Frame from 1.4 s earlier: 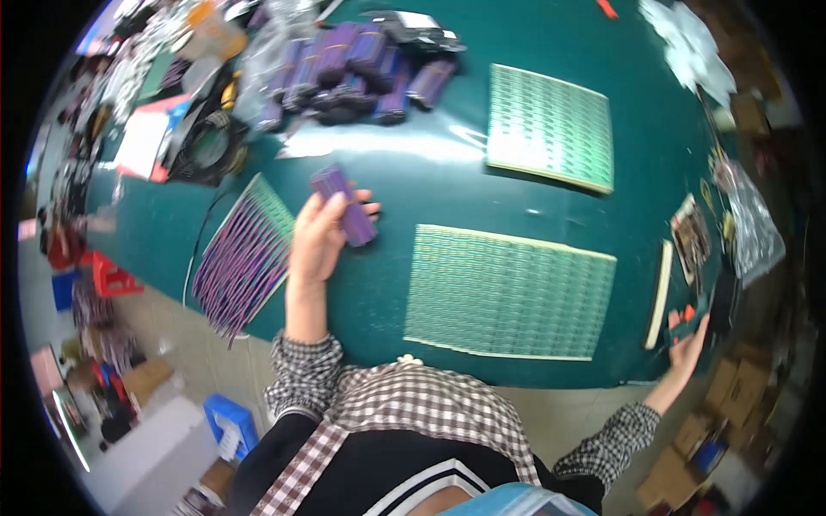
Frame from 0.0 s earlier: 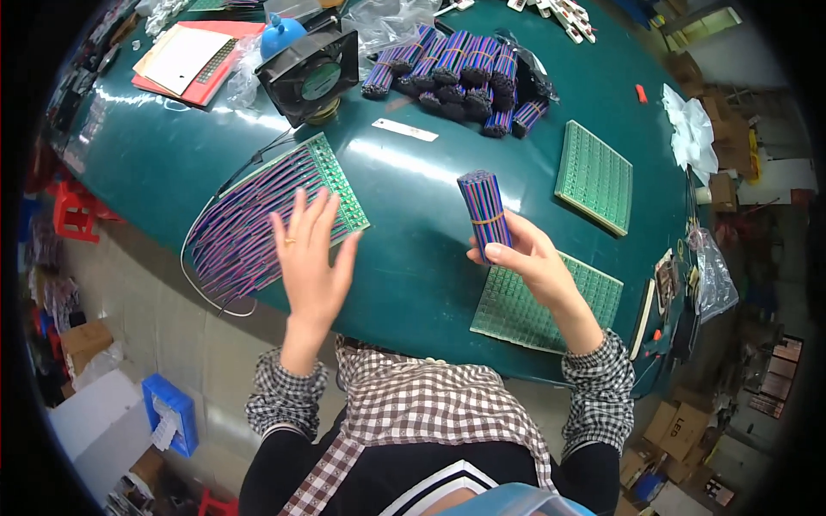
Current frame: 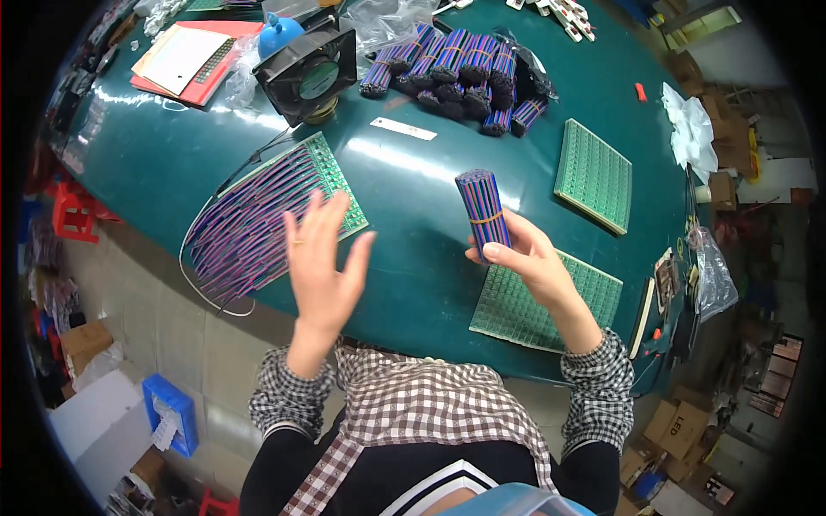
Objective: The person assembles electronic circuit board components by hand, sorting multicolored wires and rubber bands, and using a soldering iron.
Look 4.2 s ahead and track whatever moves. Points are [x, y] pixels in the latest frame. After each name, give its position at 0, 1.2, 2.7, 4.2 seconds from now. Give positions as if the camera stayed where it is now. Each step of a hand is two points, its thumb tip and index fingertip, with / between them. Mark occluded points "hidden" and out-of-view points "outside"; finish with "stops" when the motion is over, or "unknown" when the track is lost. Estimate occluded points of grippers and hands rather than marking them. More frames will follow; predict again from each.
bundle of multicolored wires: [485, 215] [498, 239] [506, 255] [501, 270]
tan rubber band: [487, 219] [499, 235] hidden hidden
left hand: [368, 240]/[350, 199] [503, 205]/[512, 212] [520, 236]/[513, 228] [517, 206]/[514, 220]
right hand: [487, 249]/[477, 216] [523, 244]/[490, 241] [515, 262]/[480, 271] [503, 273]/[487, 269]

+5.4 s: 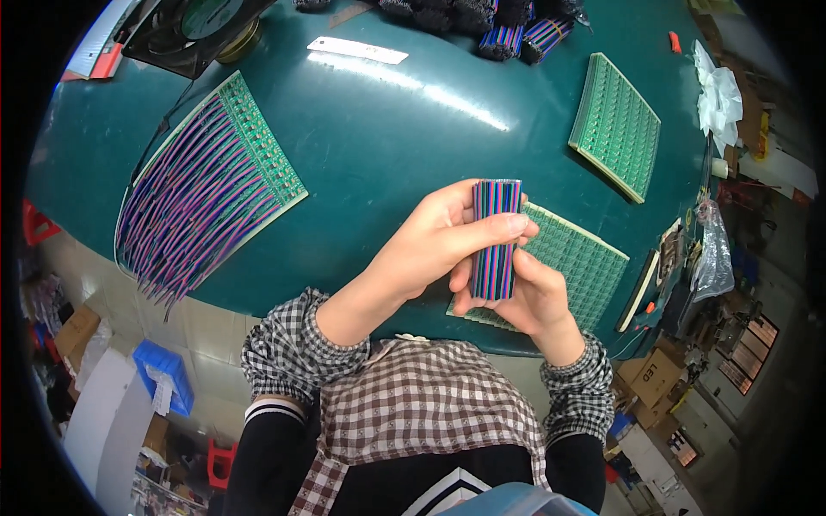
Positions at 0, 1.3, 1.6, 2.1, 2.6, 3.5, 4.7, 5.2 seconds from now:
bundle of multicolored wires: [494, 240] [509, 248] [500, 255] [505, 252] [510, 254] [532, 232] [533, 242] [541, 244]
tan rubber band: hidden hidden hidden [510, 259] [510, 247] [509, 224] [552, 252] [554, 253]
left hand: [516, 218]/[519, 200] [523, 246]/[525, 190] [525, 247]/[512, 201] [519, 236]/[520, 197] [525, 282]/[543, 212] [488, 201]/[513, 204] [526, 269]/[523, 192] [526, 261]/[528, 192]
right hand: [525, 248]/[458, 258] [539, 262]/[466, 251] [518, 278]/[461, 279] [492, 287]/[475, 266] [479, 296]/[493, 255] [529, 260]/[580, 221] [552, 274]/[534, 233] [541, 288]/[562, 246]

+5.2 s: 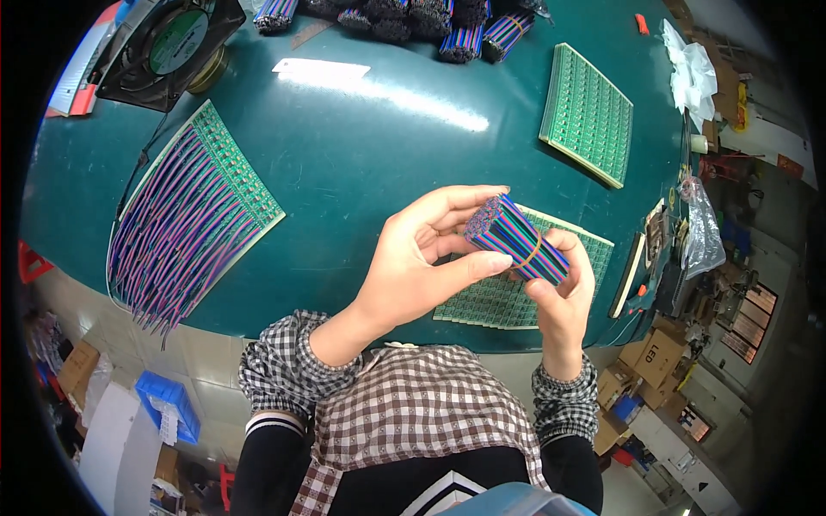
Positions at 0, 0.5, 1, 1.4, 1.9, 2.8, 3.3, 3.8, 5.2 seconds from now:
bundle of multicolored wires: [519, 241] [518, 241] [519, 238] [512, 231] [512, 230] [507, 230] [496, 261] [485, 256] [491, 265]
tan rubber band: [533, 249] [531, 248] [529, 244] [506, 229] [506, 228] [505, 230] hidden hidden [500, 272]
left hand: [503, 259]/[500, 191] [501, 255]/[500, 193] [498, 250]/[496, 192] [482, 240]/[480, 202] [484, 250]/[476, 198] [485, 255]/[473, 196] [504, 277]/[504, 206] [508, 272]/[500, 221] [505, 249]/[492, 237]
right hand: [524, 285]/[541, 241] [521, 285]/[546, 242] [526, 280]/[555, 232] [525, 259]/[553, 214] [527, 258]/[552, 212] [524, 260]/[550, 211] [519, 302]/[477, 261] [467, 319]/[464, 270] [504, 292]/[452, 288]

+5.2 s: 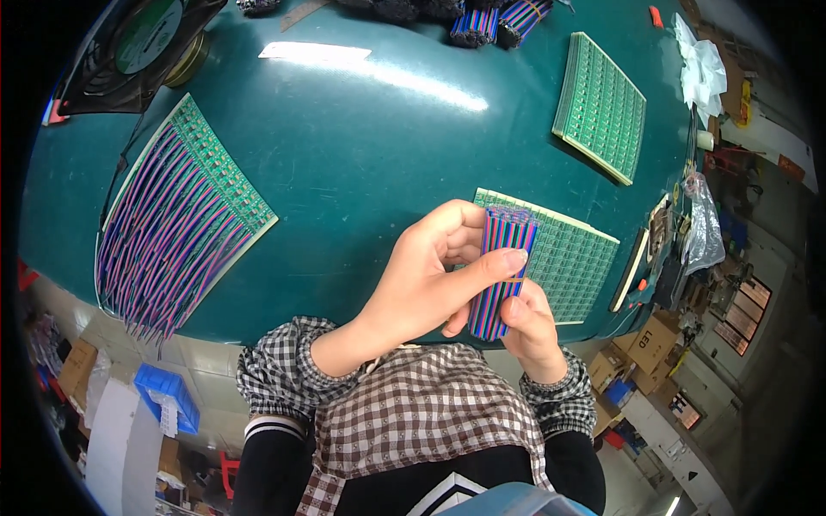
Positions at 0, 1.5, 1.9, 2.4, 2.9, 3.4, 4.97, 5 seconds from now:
bundle of multicolored wires: [502, 272] [494, 255] [498, 258] [499, 257] [506, 244] [520, 252] [520, 264] [520, 264]
tan rubber band: [511, 280] [510, 251] [513, 256] [514, 253] [507, 229] [496, 253] [489, 261] [489, 261]
left hand: [519, 258]/[504, 242] [513, 228]/[492, 219] [517, 234]/[496, 220] [516, 232]/[496, 215] [487, 214]/[501, 190] [493, 214]/[510, 238] [487, 216]/[510, 249] [487, 216]/[509, 248]
right hand: [515, 302]/[458, 291] [524, 264]/[453, 273] [527, 266]/[459, 273] [533, 263]/[460, 270] [503, 269]/[528, 237] [511, 278]/[535, 232] [507, 291]/[552, 245] [508, 292]/[551, 246]

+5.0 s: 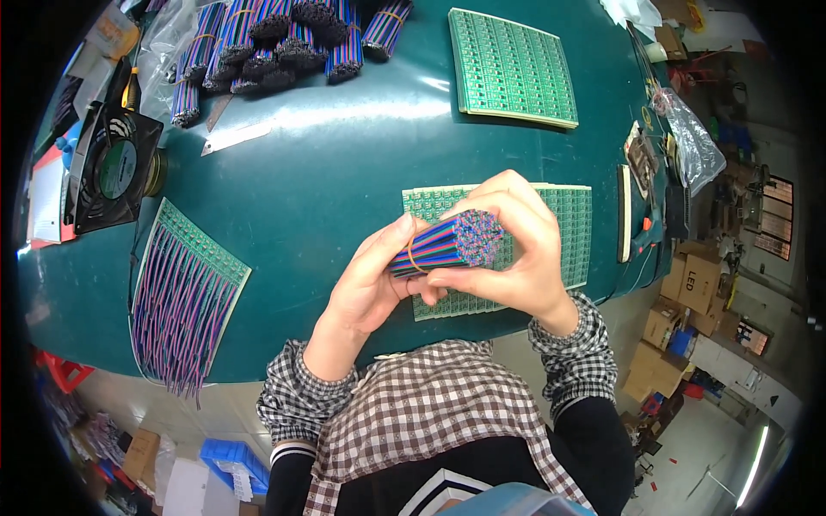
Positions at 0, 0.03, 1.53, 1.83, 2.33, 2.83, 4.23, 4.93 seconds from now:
bundle of multicolored wires: [444, 245] [444, 245] [413, 254] [413, 256] [388, 259] [401, 259] [414, 242] [426, 240]
tan rubber band: [412, 253] [412, 253] [428, 256] [429, 265] [390, 254] [400, 254] [416, 240] [427, 238]
left hand: [399, 214]/[443, 235] [399, 214]/[442, 235] [397, 217]/[417, 191] [405, 229]/[420, 194] [395, 202]/[411, 209] [405, 204]/[415, 210] [431, 188]/[432, 198] [474, 263]/[446, 200]
right hand: [434, 274]/[457, 216] [435, 275]/[457, 217] [450, 309]/[445, 249] [442, 326]/[445, 251] [421, 255]/[409, 239] [424, 254]/[422, 239] [438, 240]/[441, 226] [496, 222]/[500, 213]

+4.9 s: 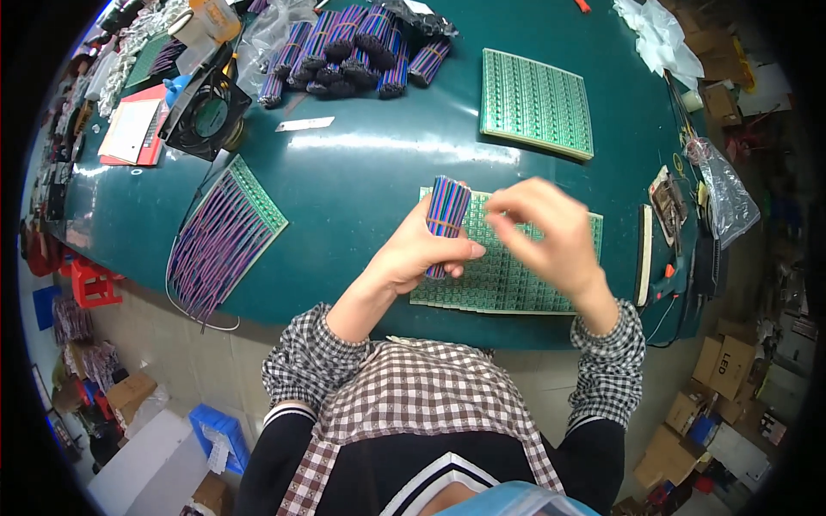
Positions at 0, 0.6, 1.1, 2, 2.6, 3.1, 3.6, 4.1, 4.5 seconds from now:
bundle of multicolored wires: [444, 227] [447, 228] [444, 221] [465, 221] [452, 254] [457, 251] [473, 235] [441, 246] [434, 240]
tan rubber band: [444, 224] [447, 227] [446, 221] [567, 168] [634, 142] stops
left hand: [480, 251]/[469, 201] [468, 238]/[437, 180] [459, 227]/[419, 167] [495, 231]/[510, 207] [494, 257]/[491, 249] [484, 236]/[476, 240] [453, 197]/[490, 233] [457, 242]/[484, 196] [454, 221]/[467, 222]
right hand: [500, 212]/[503, 202] [462, 235]/[470, 228] [463, 229]/[466, 222] [678, 141]/[687, 126] [469, 222]/[438, 202] [464, 231]/[454, 220] [484, 240]/[464, 214] [427, 288]/[426, 285] [417, 270]/[415, 276]

